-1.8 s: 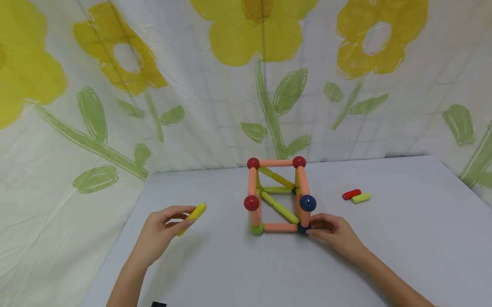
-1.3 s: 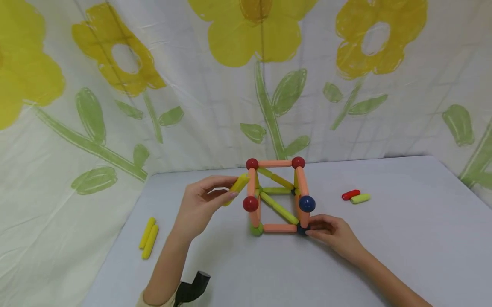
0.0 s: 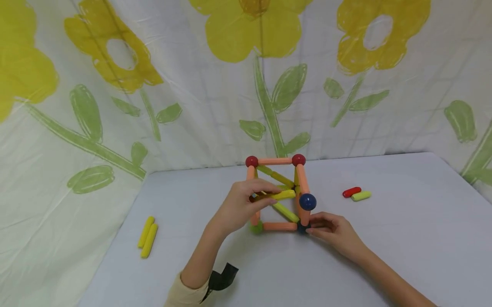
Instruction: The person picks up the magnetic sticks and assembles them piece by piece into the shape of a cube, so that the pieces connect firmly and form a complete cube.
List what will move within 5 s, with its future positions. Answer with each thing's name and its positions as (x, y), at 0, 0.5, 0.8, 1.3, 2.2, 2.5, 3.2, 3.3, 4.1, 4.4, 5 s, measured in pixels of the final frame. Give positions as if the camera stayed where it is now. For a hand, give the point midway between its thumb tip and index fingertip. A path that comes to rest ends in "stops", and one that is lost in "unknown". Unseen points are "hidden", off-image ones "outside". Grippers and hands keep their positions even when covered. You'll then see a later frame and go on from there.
long yellow magnetic stick: (150, 240) (150, 240) (150, 240) (150, 240) (150, 240) (150, 240) (152, 241) (152, 241) (162, 241) (168, 236) (198, 203)
short light green magnetic stick: (361, 195) (361, 195) (361, 195) (361, 195) (361, 195) (361, 195) (361, 198) (361, 199) (361, 199) (361, 198) (351, 184)
left hand: (276, 198) (279, 204) (280, 204) (277, 203) (167, 205) (155, 220) (156, 227) (156, 227) (169, 235) (176, 228) (207, 196)

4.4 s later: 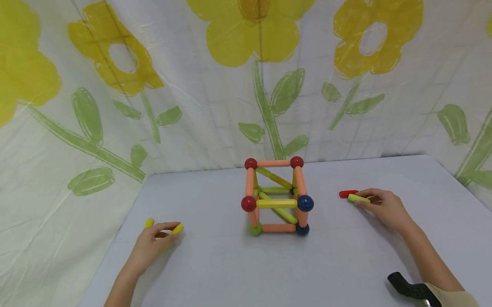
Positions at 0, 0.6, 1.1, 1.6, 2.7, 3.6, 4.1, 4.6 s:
long yellow magnetic stick: (169, 236) (200, 203) (237, 205) (259, 222) (270, 228) (263, 225) (257, 181) (261, 179)
short light green magnetic stick: (358, 199) (349, 185) (335, 195) (311, 219) (308, 221) (289, 196) (272, 152) (277, 154)
left hand: (176, 230) (207, 198) (247, 204) (269, 222) (275, 228) (266, 219) (257, 176) (262, 172)
right hand: (354, 200) (344, 187) (328, 199) (305, 223) (303, 221) (313, 201) (305, 213) (298, 226)

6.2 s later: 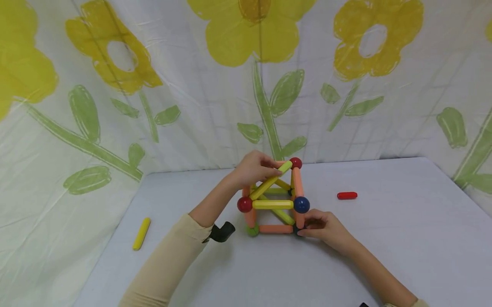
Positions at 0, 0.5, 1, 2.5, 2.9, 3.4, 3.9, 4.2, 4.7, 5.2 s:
long yellow magnetic stick: (141, 234) (141, 234) (141, 234) (141, 234) (141, 235) (145, 229) (187, 192) (207, 185) (211, 191) (218, 195)
left hand: (279, 173) (278, 175) (264, 173) (135, 235) (139, 230) (144, 221) (186, 186) (206, 179) (210, 187) (217, 191)
right hand: (295, 227) (295, 227) (295, 227) (296, 227) (296, 227) (295, 227) (295, 226) (296, 226) (326, 198) (341, 200)

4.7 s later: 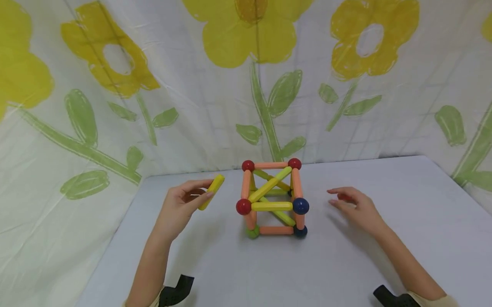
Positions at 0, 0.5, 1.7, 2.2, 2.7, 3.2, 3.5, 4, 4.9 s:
long yellow magnetic stick: (211, 193) (218, 197) (262, 229) (266, 234) (270, 237) (272, 239) (267, 236) stops
short red magnetic stick: (347, 199) (347, 202) (316, 210) (303, 228) (302, 225) (294, 221) (291, 223) (288, 226) (286, 218)
left hand: (210, 189) (216, 193) (265, 227) (270, 233) (273, 237) (274, 241) (268, 238) (265, 238) (265, 235)
right hand: (326, 199) (342, 200) (309, 213) (295, 230) (296, 226) (302, 212) (301, 208) (299, 207) (297, 208)

